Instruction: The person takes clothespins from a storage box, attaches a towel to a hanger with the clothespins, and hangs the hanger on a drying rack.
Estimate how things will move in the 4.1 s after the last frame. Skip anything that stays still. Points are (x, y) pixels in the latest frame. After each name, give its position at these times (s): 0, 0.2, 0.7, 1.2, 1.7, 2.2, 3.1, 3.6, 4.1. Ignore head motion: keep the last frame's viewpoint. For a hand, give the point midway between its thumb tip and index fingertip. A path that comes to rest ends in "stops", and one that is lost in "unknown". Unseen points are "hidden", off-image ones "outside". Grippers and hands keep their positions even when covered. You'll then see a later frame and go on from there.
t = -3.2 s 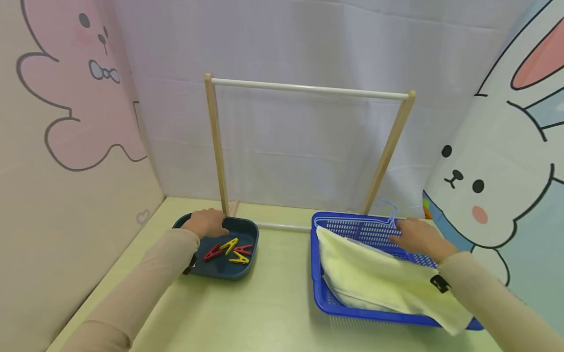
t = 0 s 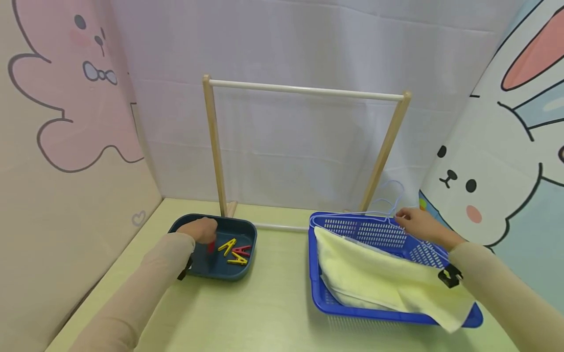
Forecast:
light blue wire hanger: (391, 216) (391, 214) (392, 212) (392, 210) (394, 207) (398, 204) (397, 200) (396, 197) (395, 195)
pale yellow towel: (388, 281) (388, 280) (387, 279) (386, 276) (387, 273) (386, 271) (385, 270) stops
red clothespin: (211, 247) (213, 243) (221, 230) (233, 223) (251, 223) (266, 222) (276, 214) (285, 210) (297, 210)
left hand: (212, 239) (212, 235) (223, 224) (235, 220) (251, 221) (266, 219) (276, 212) (284, 209) (295, 208)
right hand: (393, 220) (391, 218) (391, 214) (392, 208) (394, 204) (396, 199) (394, 193) (394, 190) (392, 189)

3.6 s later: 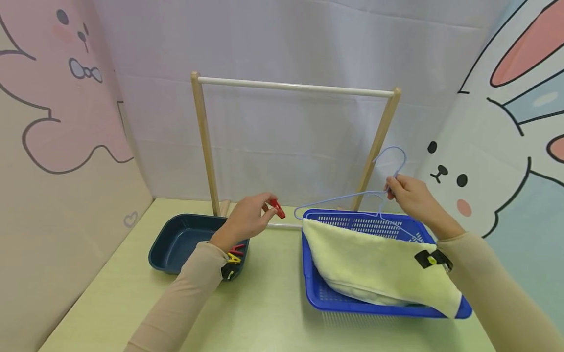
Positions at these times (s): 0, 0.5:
red clothespin: (278, 208) (289, 208)

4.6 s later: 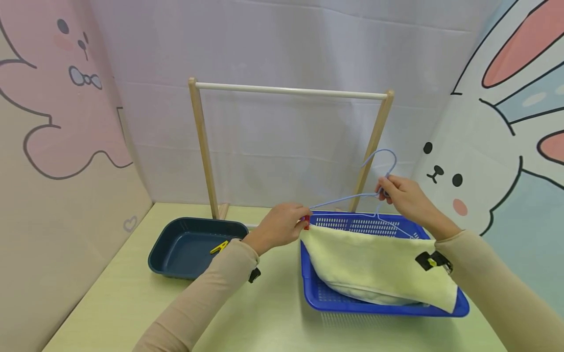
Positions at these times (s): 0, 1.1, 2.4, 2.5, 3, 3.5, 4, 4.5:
light blue wire hanger: (381, 195) (386, 189) (397, 174) (397, 173) (398, 172) (397, 173) stops
pale yellow towel: (376, 264) (378, 260) (375, 248) stops
red clothespin: (306, 222) (309, 214) (312, 194) (313, 192) (314, 189) (314, 190) stops
left hand: (308, 223) (284, 213) (234, 230) (233, 232) (229, 239) (228, 247) (228, 248) (225, 251)
right hand: (377, 186) (383, 181) (395, 165) (396, 165) (398, 163) (398, 164) stops

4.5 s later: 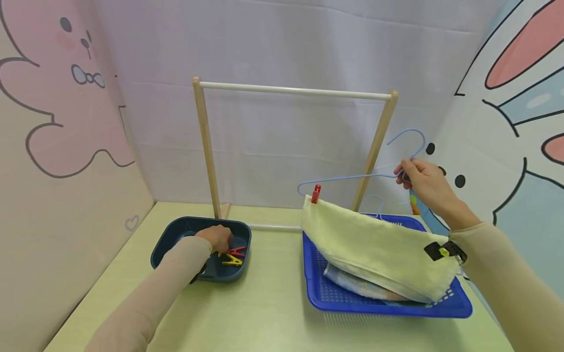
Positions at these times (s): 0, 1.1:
yellow clothespin: (219, 252) (232, 228)
left hand: (227, 251) (230, 229)

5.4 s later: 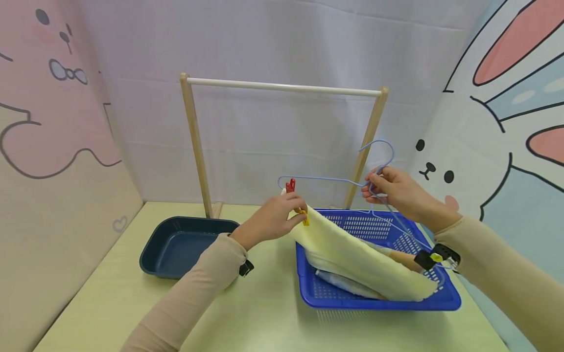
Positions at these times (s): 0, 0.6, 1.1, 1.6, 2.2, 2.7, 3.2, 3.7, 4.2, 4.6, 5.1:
light blue wire hanger: (368, 185) (366, 179) (364, 177) (359, 179) (361, 179) (361, 179) (362, 177) (364, 175) stops
pale yellow towel: (352, 254) (348, 252) (345, 253) (344, 254) (344, 257) (344, 261) (346, 264) (348, 264) (348, 267) stops
red clothespin: (291, 187) (287, 179) (286, 177) stops
yellow clothespin: (304, 216) (324, 217) (337, 220) (350, 229) (359, 237) (367, 245) (378, 252) (387, 253) (390, 256) stops
left hand: (305, 219) (324, 219) (340, 217) (353, 228) (362, 238) (369, 243) (381, 248) (389, 249) (392, 251) (395, 256) (395, 259)
right hand: (367, 179) (365, 173) (362, 173) (357, 173) (358, 173) (359, 174) (359, 172) (360, 169) stops

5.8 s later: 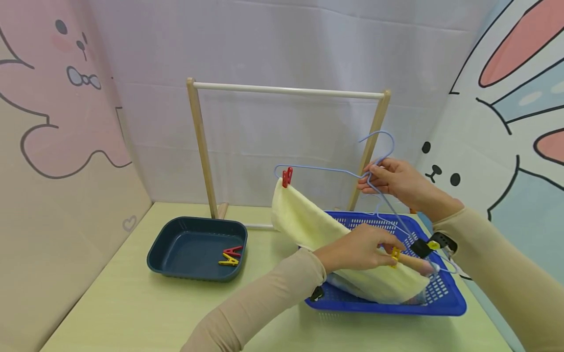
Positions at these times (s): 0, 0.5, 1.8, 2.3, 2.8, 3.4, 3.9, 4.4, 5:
light blue wire hanger: (367, 175) (367, 175) (368, 180) (364, 183) (363, 186) (363, 187) (361, 183) (357, 169) (345, 156)
pale yellow towel: (351, 273) (350, 273) (351, 253) (348, 252) (347, 251) (346, 251) (344, 249) (341, 235) (333, 224)
yellow clothespin: (395, 256) (394, 257) (398, 251) (397, 248) (398, 246) (398, 245) (396, 240) (394, 225) (386, 211)
left hand: (399, 259) (397, 259) (354, 216) (327, 187) (318, 178) (316, 188) (314, 184) (308, 172) (297, 159)
right hand: (364, 170) (364, 171) (365, 174) (362, 178) (362, 182) (362, 182) (361, 187) (367, 179) (368, 174)

